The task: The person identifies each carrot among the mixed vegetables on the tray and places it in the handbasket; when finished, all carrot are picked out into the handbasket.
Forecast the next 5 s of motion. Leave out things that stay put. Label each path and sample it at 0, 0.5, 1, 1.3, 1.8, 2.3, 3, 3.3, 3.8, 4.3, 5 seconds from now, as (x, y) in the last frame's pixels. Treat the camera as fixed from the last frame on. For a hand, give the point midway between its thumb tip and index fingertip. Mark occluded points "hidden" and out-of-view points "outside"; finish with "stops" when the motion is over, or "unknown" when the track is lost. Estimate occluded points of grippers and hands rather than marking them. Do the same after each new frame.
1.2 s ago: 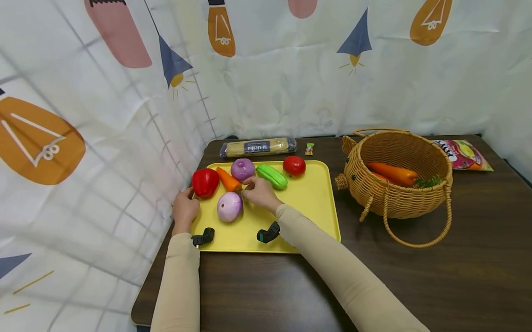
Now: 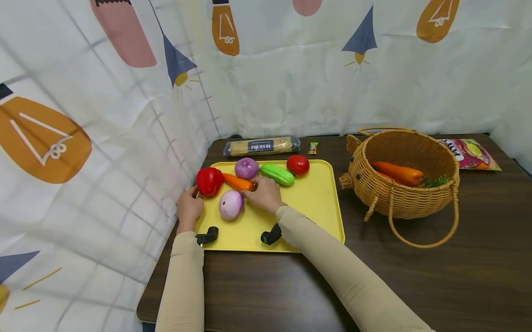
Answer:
orange carrot with green top: (239, 183) (248, 183) (261, 179) (274, 172) (304, 164) (327, 153) (366, 139) (396, 134) (422, 140) (413, 146) (401, 147)
right hand: (236, 188) (247, 184) (261, 179) (276, 173) (308, 164) (332, 155) (375, 139) (409, 133) (437, 134) (424, 141) (412, 140)

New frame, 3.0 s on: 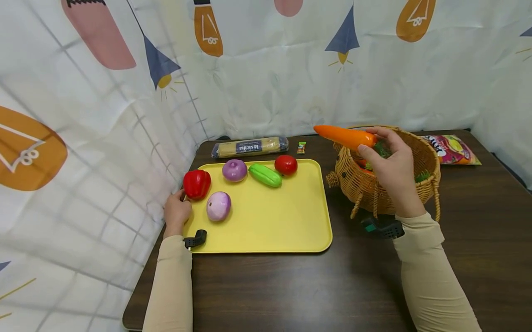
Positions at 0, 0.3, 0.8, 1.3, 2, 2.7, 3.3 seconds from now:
orange carrot with green top: (348, 137) (377, 132) (402, 137) (395, 143) (384, 144) (380, 148) (373, 170)
right hand: (357, 137) (389, 130) (416, 131) (405, 138) (394, 137) (385, 138) (383, 139)

